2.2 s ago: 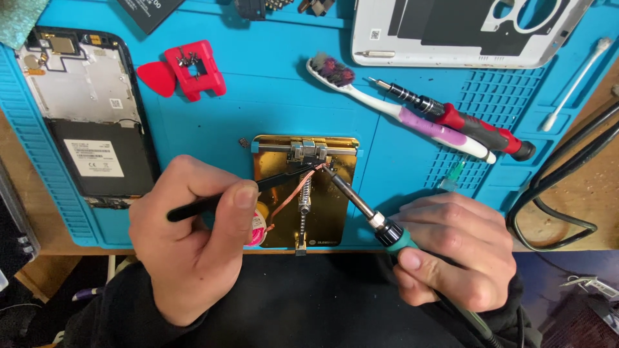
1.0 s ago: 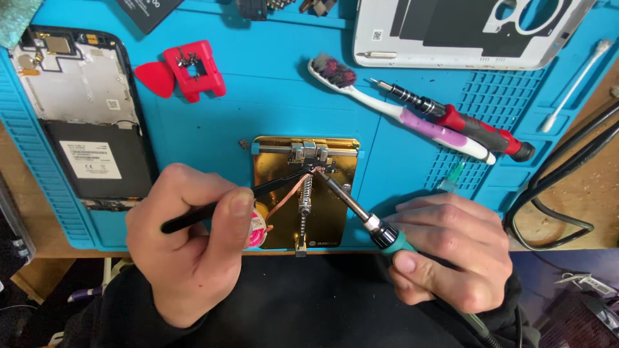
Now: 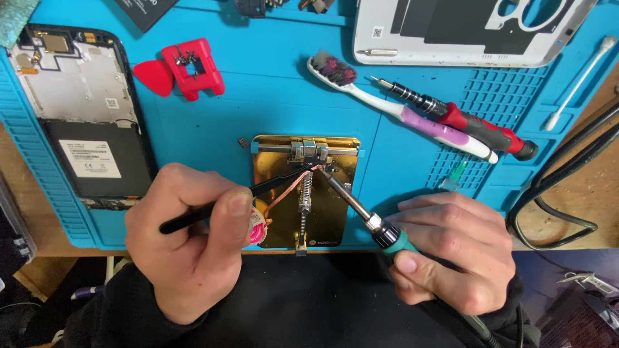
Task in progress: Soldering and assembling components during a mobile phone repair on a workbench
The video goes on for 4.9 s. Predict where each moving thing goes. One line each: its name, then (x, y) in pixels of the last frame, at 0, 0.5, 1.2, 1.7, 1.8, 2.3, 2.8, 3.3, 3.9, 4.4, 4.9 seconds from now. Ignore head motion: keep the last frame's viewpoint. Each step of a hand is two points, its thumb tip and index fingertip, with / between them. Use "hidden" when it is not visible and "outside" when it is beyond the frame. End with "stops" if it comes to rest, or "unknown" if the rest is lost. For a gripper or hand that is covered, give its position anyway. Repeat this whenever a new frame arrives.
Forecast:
green and black soldering iron: (391, 241) (392, 241) (394, 241) (396, 243) (395, 243) (411, 249) (394, 242) stops
left hand: (238, 191)/(234, 207) (243, 194)/(237, 209) (250, 197)/(241, 212) (250, 201)/(240, 213) (251, 199)/(240, 213) (249, 197)/(239, 212) stops
right hand: (399, 271)/(409, 263) (401, 273)/(410, 262) (405, 276)/(416, 265) (406, 280)/(416, 265) (406, 280)/(417, 265) (422, 287)/(435, 271) (408, 280)/(416, 263) stops

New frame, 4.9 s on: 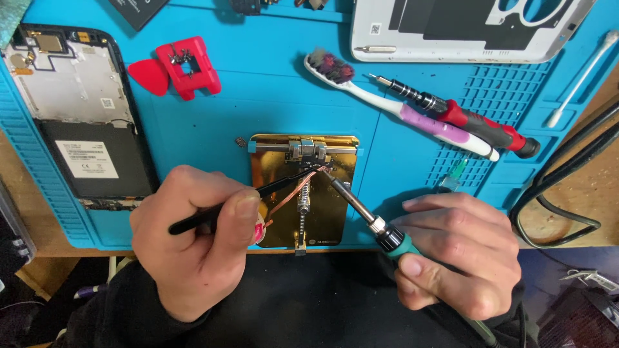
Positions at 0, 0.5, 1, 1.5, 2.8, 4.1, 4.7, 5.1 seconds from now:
black tweezers: (245, 198) (244, 198) (242, 200) (237, 201) (242, 199) (241, 202) (240, 206) (239, 209)
left hand: (249, 193)/(240, 208) (249, 194)/(239, 209) (247, 196)/(237, 209) (240, 196)/(233, 211) (247, 195)/(238, 210) (247, 199)/(237, 212) (248, 200)/(237, 215) (245, 210)/(235, 218)
right hand: (405, 278)/(417, 265) (406, 280)/(417, 266) (404, 279)/(415, 264) (401, 277)/(411, 263) (400, 273)/(413, 264) (400, 274)/(410, 263) (395, 267)/(409, 265) (396, 269)/(408, 265)

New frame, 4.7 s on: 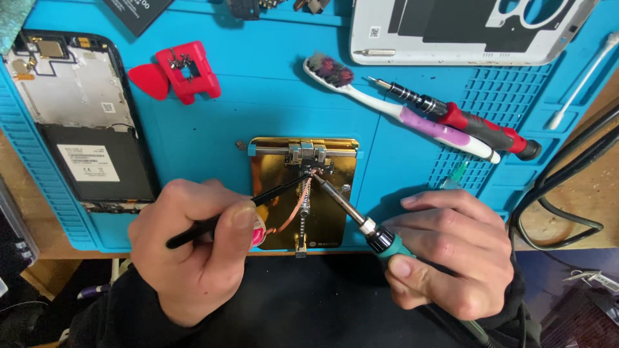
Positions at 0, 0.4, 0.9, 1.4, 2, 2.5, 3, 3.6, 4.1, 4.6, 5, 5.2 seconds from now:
green and black soldering iron: (386, 245) (387, 245) (385, 243) (384, 242) (384, 243) (385, 242) (387, 245) (386, 243) (387, 243) (409, 255) (397, 248) (397, 248)
black tweezers: (238, 209) (237, 212) (238, 213) (239, 213) (240, 214) (240, 215) (242, 218) (241, 213) (245, 213) (255, 220) stops
left hand: (246, 203)/(235, 218) (243, 213)/(234, 221) (244, 212)/(236, 218) (246, 212)/(236, 222) (248, 213)/(239, 223) (249, 213)/(241, 221) (251, 216)/(246, 219) (247, 211)/(242, 217) (254, 212)/(251, 213) (262, 222)/(261, 213) (262, 211)/(259, 214) (257, 211)/(256, 217)
right hand: (394, 270)/(407, 267) (395, 272)/(407, 268) (393, 271)/(406, 266) (392, 270)/(404, 266) (393, 268)/(402, 264) (393, 270)/(404, 265) (399, 277)/(404, 267) (395, 271)/(404, 265) (397, 270)/(406, 266) (418, 292)/(434, 281) (405, 282)/(420, 272) (406, 281)/(420, 273)

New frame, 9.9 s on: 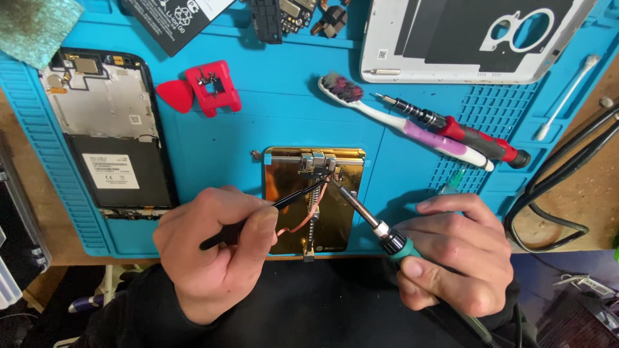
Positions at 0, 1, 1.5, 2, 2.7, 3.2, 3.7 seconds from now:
green and black soldering iron: (398, 246) (394, 245) (408, 257) (502, 274) (531, 311) (548, 338) (481, 312)
black tweezers: (264, 212) (261, 212) (264, 218) (188, 301) (189, 264) (203, 238) (203, 238)
left hand: (269, 209)/(263, 217) (267, 210)/(261, 216) (273, 215)/(266, 219) (211, 295)/(205, 270) (210, 262)/(173, 268) (249, 310)/(222, 272) (234, 300)/(213, 291)
right hand: (409, 273)/(420, 269) (405, 269)/(414, 267) (426, 286)/(434, 279) outside/(534, 302) outside/(558, 330) outside (454, 344)/(463, 322)

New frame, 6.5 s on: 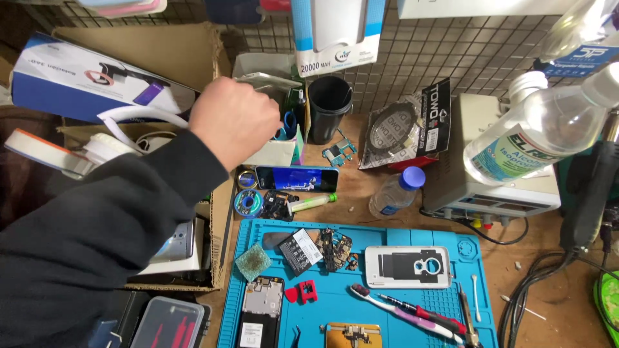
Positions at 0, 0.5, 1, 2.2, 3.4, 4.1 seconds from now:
left hand: (253, 113)/(253, 129) (282, 117)/(261, 115) (243, 183)/(219, 184) outside outside outside

